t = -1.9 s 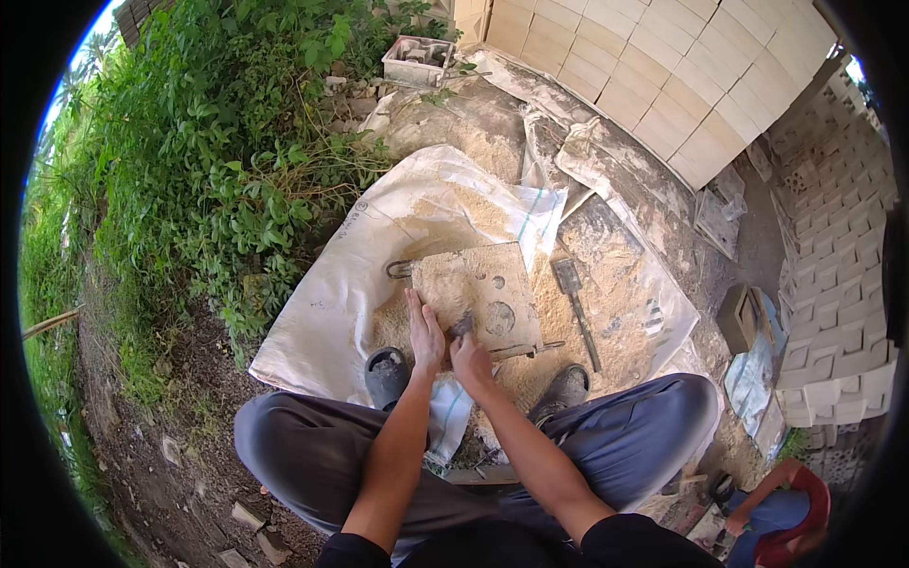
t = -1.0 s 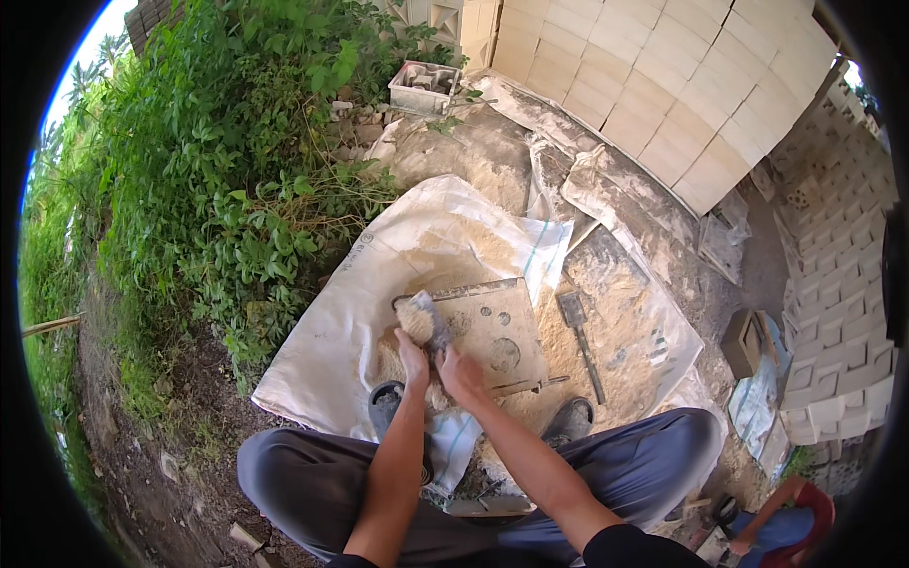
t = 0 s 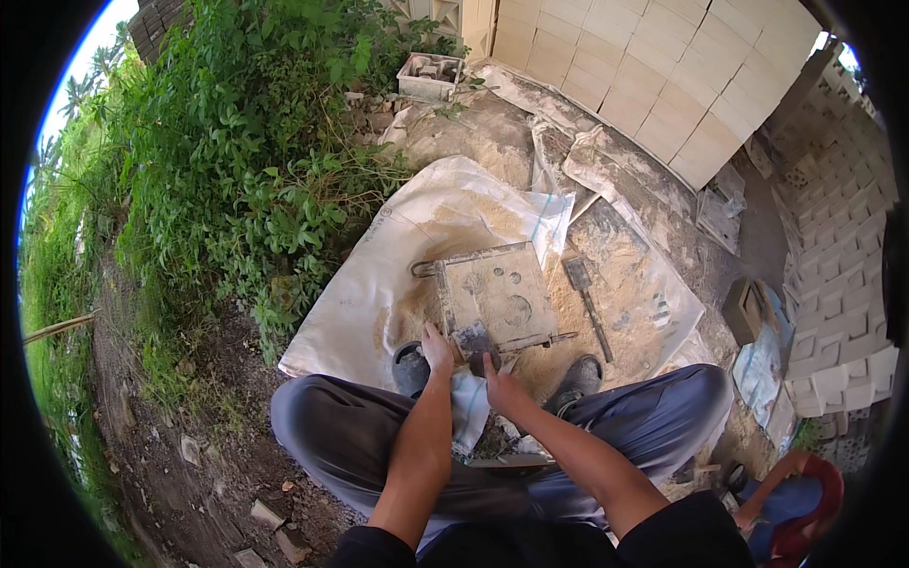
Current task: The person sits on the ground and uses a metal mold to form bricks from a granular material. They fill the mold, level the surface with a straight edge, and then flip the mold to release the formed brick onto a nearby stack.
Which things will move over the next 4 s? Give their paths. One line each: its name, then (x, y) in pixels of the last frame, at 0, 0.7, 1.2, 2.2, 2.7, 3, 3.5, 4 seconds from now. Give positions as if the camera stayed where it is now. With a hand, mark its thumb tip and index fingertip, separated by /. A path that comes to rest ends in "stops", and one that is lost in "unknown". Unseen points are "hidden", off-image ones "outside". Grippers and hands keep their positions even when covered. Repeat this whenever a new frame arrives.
flat-bladed metal trowel: (479, 349) (490, 276) (501, 350) (508, 292) (520, 369) (528, 309) (529, 299) (541, 364)
left hand: (429, 324)/(432, 321) (461, 323)/(450, 317) (455, 329)/(447, 322) (447, 312)/(453, 317) (448, 312)/(452, 315) (463, 312)/(445, 296) (463, 316)/(446, 296) (456, 315)/(440, 300)
right hand: (492, 386)/(490, 352) (494, 298)/(497, 275) (508, 390)/(510, 356) (512, 321)/(514, 292) (525, 406)/(529, 377) (534, 342)/(536, 316) (531, 328)/(534, 306) (545, 394)/(548, 371)

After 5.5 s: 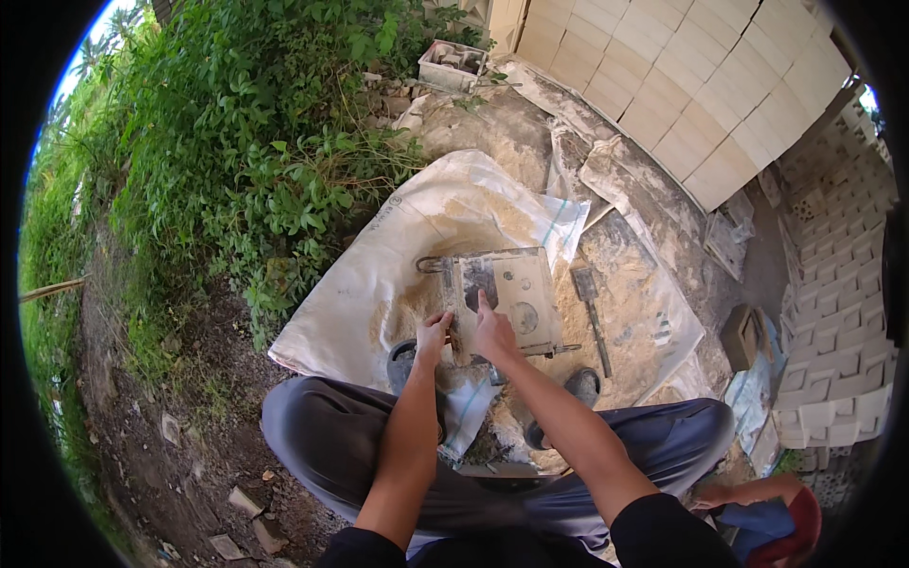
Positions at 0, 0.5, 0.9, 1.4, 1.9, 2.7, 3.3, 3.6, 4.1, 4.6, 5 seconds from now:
flat-bladed metal trowel: (480, 290) (479, 361) (463, 415) (454, 385) stops
long-handled flat metal tamper: (591, 308) (591, 308) (591, 308) (591, 308) (591, 308) (593, 303) (587, 309) (583, 306) (604, 270) (482, 310) (454, 331)
left hand: (450, 312)/(453, 314) (429, 308)/(436, 308) (414, 344)/(406, 343) (438, 329)/(429, 302) (426, 301)/(411, 305) (463, 276)/(457, 256) (464, 284)/(443, 261) (460, 283)/(439, 262) (450, 299)/(443, 314) (424, 299)/(437, 307) (456, 319)/(438, 321)
right hand: (481, 313)/(484, 292) (479, 397)/(483, 366) (475, 434)/(468, 415) (464, 411)/(472, 396) (467, 411)/(477, 398) (601, 315)/(603, 316) (597, 354)/(610, 335) (584, 339)/(592, 334) (604, 286)/(599, 300) (496, 360)/(484, 391) (471, 375)/(465, 399)

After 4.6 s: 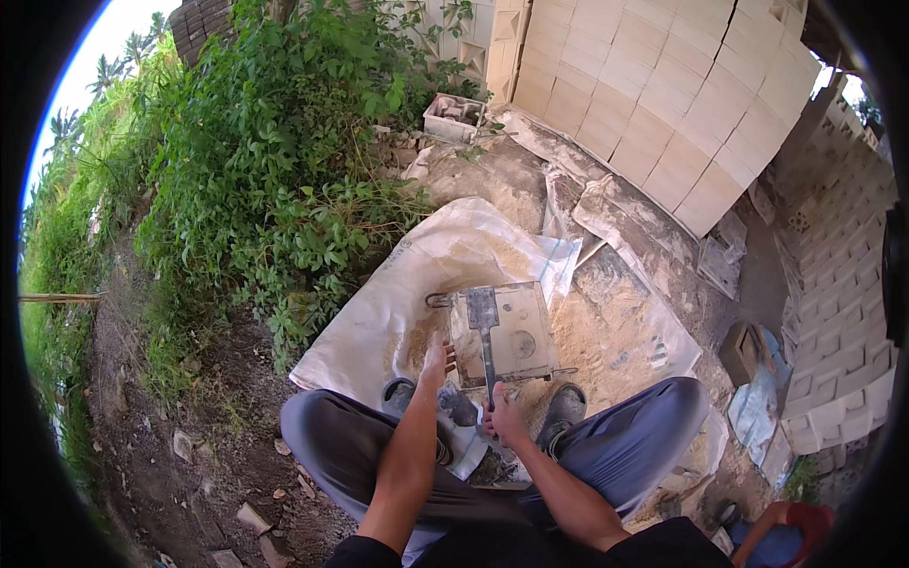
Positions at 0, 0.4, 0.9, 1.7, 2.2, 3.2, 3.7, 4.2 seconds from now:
flat-bladed metal trowel: (463, 413) (463, 413) (463, 413) (463, 413) (463, 413) (463, 412) (456, 402) (502, 326)
long-handled flat metal tamper: (486, 337) (462, 360) (460, 342) (476, 360) (479, 367) (578, 323) stops
left hand: (435, 331)/(447, 340) (464, 350)/(448, 353) (462, 327)/(431, 324) (417, 362)/(425, 370) (415, 361)/(429, 363) (443, 398)/(437, 388) (441, 383)/(436, 386) (467, 325)/(450, 312)
right hand: (500, 380)/(489, 409) (478, 398)/(473, 422) (475, 383)/(470, 411) (488, 393)/(487, 416) (491, 402)/(489, 428) (479, 430)/(484, 421) (477, 422)/(484, 411) (509, 345)/(515, 354)

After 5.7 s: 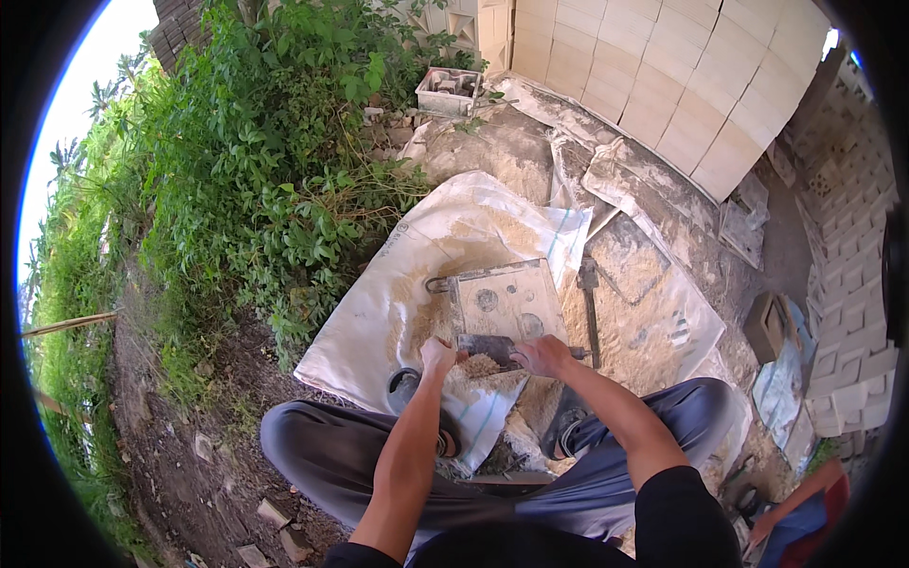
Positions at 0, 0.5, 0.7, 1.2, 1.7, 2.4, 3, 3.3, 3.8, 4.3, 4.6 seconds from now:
flat-bladed metal trowel: (491, 349) (561, 295) (549, 307) (483, 313) (495, 382) (472, 324) (505, 409) (498, 293) (507, 376) (513, 290) (518, 328)
left hand: (465, 357)/(446, 352) (496, 329)/(476, 302) (503, 333)/(487, 306) (420, 346)/(434, 346) (454, 344)/(462, 343) (443, 331)/(446, 331) (456, 328)/(458, 326) (459, 329)/(458, 327) (455, 328)/(452, 327) (476, 334)/(458, 315) (472, 334)/(456, 316)
right hand: (515, 359)/(525, 354) (563, 321)/(577, 302) (557, 329)/(566, 312) (478, 345)/(488, 317) (494, 421)/(503, 388) (479, 352)/(483, 322) (508, 436)/(510, 404) (501, 323)/(505, 299) (508, 414)/(513, 381) (514, 323)/(521, 298) (519, 361)/(525, 334)

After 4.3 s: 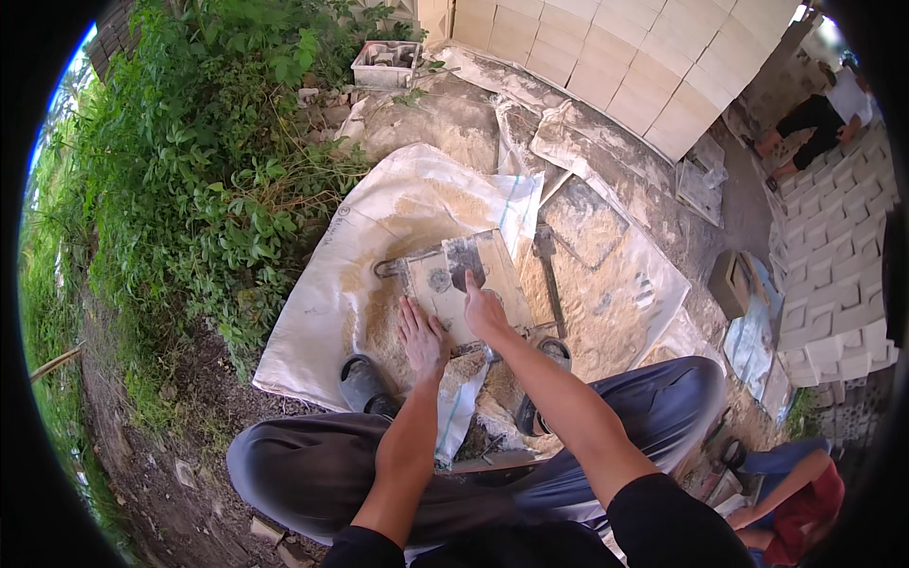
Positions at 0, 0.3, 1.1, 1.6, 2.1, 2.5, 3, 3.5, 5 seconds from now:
flat-bladed metal trowel: (464, 267) (474, 307) (435, 283) (453, 364) (492, 254) (516, 325) (541, 308) (573, 277) (549, 293)
left hand: (431, 317)/(409, 300) (426, 319)/(407, 301) (390, 318)/(397, 312) (385, 299)/(387, 295) (467, 307)/(447, 280) (465, 309)/(446, 282) (467, 295)/(448, 270) (556, 323)/(558, 296) (506, 304)/(496, 276)
right hand: (469, 302)/(473, 275) (479, 341)/(481, 311) (441, 311)/(445, 286) (468, 405)/(467, 372) (497, 284)/(498, 264) (524, 359)/(525, 330) (541, 336)/(545, 316) (569, 301)/(574, 289) (545, 318)/(552, 302)

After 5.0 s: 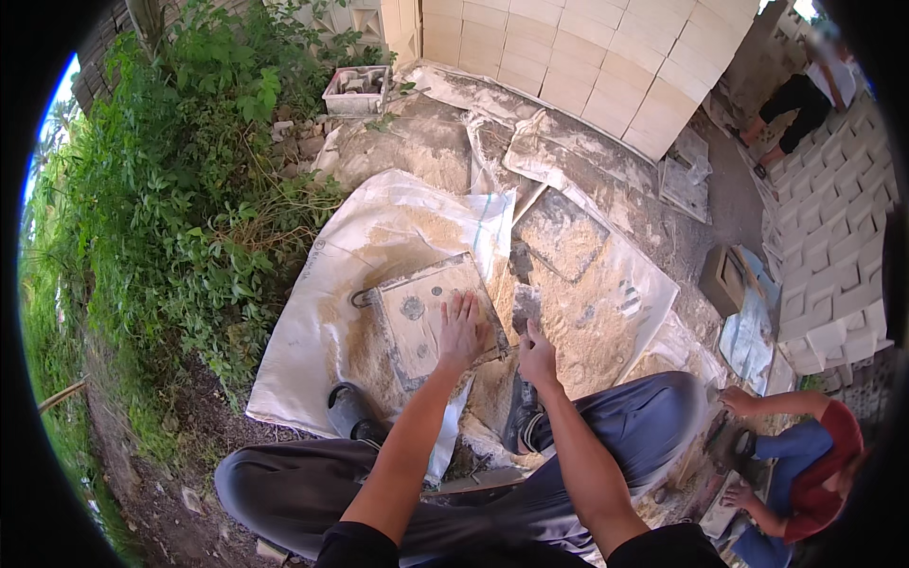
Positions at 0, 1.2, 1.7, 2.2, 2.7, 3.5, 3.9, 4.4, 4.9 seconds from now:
flat-bladed metal trowel: (527, 311) (473, 341) (475, 349) (465, 340) (439, 381) (430, 356) (422, 331) (421, 325) (434, 372)
left hand: (484, 325)/(473, 297) (428, 353)/(403, 330) unknown
right hand: (524, 337)/(531, 320) (492, 375)/(484, 352) (493, 380)/(488, 355) (479, 375)/(478, 350) (450, 418)/(450, 387) (436, 393)/(450, 362) (432, 394)/(450, 367) (425, 387)/(443, 370) (443, 430)/(458, 415)

